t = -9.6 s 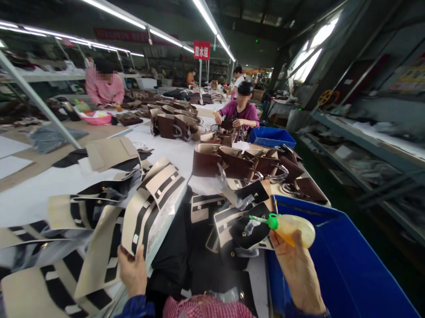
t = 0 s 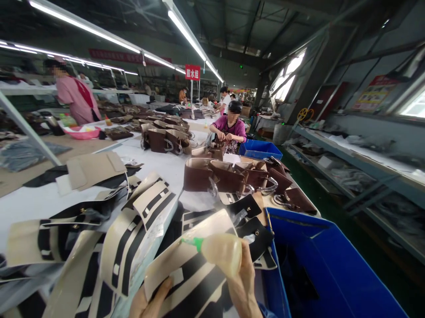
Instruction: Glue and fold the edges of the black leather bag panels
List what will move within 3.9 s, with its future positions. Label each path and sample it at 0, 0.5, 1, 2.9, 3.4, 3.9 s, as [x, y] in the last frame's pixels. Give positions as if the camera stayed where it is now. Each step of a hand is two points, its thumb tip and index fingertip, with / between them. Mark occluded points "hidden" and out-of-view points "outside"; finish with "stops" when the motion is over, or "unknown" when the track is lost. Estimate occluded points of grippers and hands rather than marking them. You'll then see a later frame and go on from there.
glue squeeze bottle with green nozzle: [220, 251] [269, 246] [276, 242] [272, 236] [266, 239] [264, 246]
beige-backed leather panel with black stripes: hidden [173, 232] [186, 211] [182, 221] stops
right hand: [216, 257]/[227, 244] [270, 247]/[264, 244] [276, 240]/[272, 236] [275, 235]/[267, 228] [268, 240]/[261, 233] [264, 244]/[260, 235]

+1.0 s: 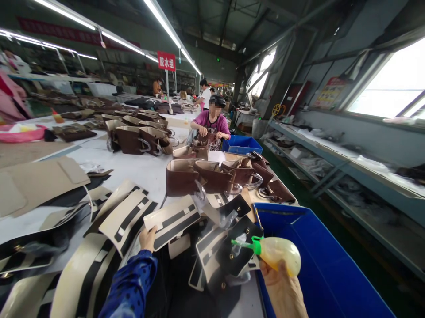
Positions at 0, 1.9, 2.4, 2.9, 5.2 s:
glue squeeze bottle with green nozzle: [278, 254] [272, 247] [267, 252] [266, 260] [300, 275]
beige-backed leather panel with black stripes: [172, 221] [168, 233] stops
right hand: [279, 254]/[272, 245] [276, 247]/[265, 236] [271, 255]/[259, 243] [267, 260]/[258, 246] [321, 289]/[289, 260]

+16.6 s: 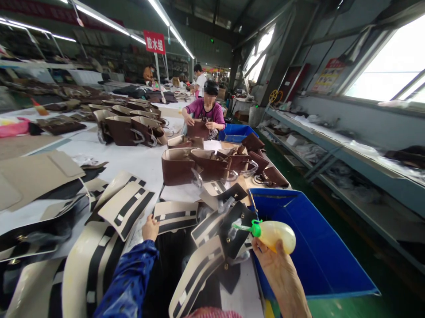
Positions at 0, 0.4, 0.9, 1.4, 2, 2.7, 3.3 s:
glue squeeze bottle with green nozzle: [275, 236] [269, 233] [275, 238] [285, 239] [280, 237] [267, 237] [283, 236]
beige-backed leather panel with black stripes: [197, 275] [201, 274] [199, 284] [180, 269] [187, 242] stops
left hand: [160, 215]/[156, 212] [173, 299]/[174, 282] [177, 296]/[175, 293] [144, 265]/[143, 256] [196, 237]/[194, 235] [212, 230]/[210, 222] [216, 217]/[212, 213]
right hand: [279, 238]/[268, 230] [272, 233]/[263, 226] [279, 240]/[267, 231] [290, 242]/[278, 232] [280, 236]/[274, 230] [270, 236]/[263, 233] [286, 236]/[277, 230]

